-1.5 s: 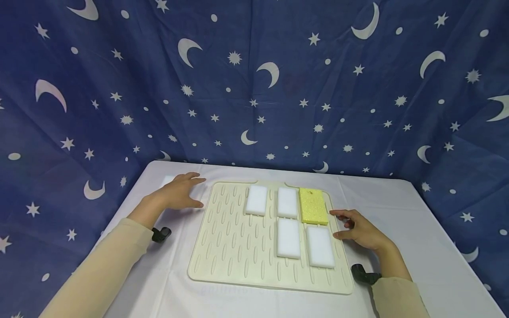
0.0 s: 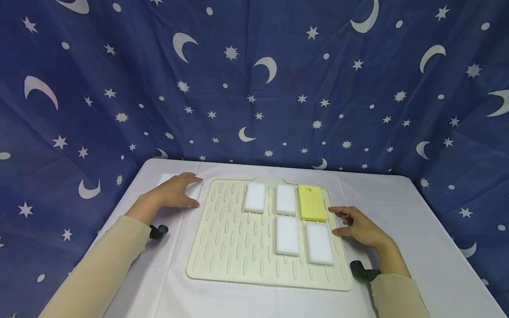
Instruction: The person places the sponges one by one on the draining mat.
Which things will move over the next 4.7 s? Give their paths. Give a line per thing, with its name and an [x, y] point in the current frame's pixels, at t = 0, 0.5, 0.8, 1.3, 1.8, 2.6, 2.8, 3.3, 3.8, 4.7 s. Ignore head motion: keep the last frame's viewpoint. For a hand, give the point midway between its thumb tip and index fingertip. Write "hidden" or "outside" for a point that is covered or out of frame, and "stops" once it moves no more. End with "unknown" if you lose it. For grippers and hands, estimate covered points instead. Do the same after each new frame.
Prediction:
white rectangular sponge: [192, 191] [192, 190] [194, 189] [201, 189] [209, 190] [222, 191] [224, 191] [229, 192] stops
left hand: [200, 192] [199, 190] [201, 189] [208, 189] [217, 190] [229, 191] [231, 192] [236, 192] stops

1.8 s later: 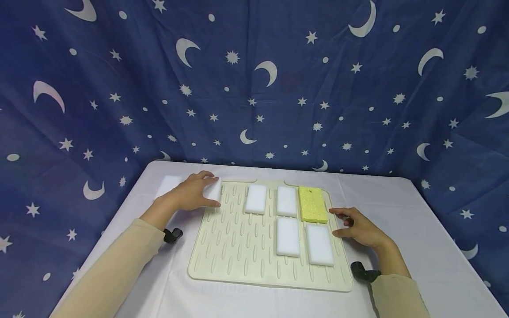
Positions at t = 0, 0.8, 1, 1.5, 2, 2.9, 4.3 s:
white rectangular sponge: [211, 191] [223, 192] [225, 193] [230, 194] stops
left hand: [218, 191] [230, 193] [232, 193] [237, 194] [239, 195] [238, 195] [227, 192]

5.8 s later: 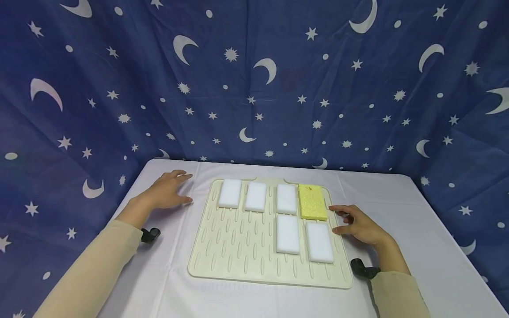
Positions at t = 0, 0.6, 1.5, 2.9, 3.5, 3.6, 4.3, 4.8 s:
left hand: [191, 187] [180, 186] [176, 187] [177, 188] [176, 187] [177, 187] [179, 188] [183, 190]

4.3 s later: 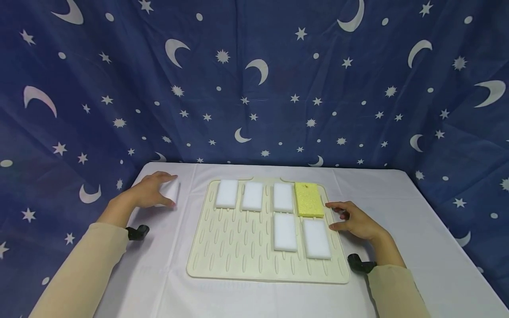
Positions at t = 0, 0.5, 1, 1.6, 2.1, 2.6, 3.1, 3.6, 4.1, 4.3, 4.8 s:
white rectangular sponge: [169, 191] [171, 192] [177, 195] [186, 199] [196, 203] [208, 209] [222, 213] [230, 217] [238, 223] [242, 225] [248, 230]
left hand: [176, 190] [180, 192] [184, 194] [194, 198] [204, 202] [215, 207] [228, 212] [238, 216] [246, 223] [249, 225] [255, 230]

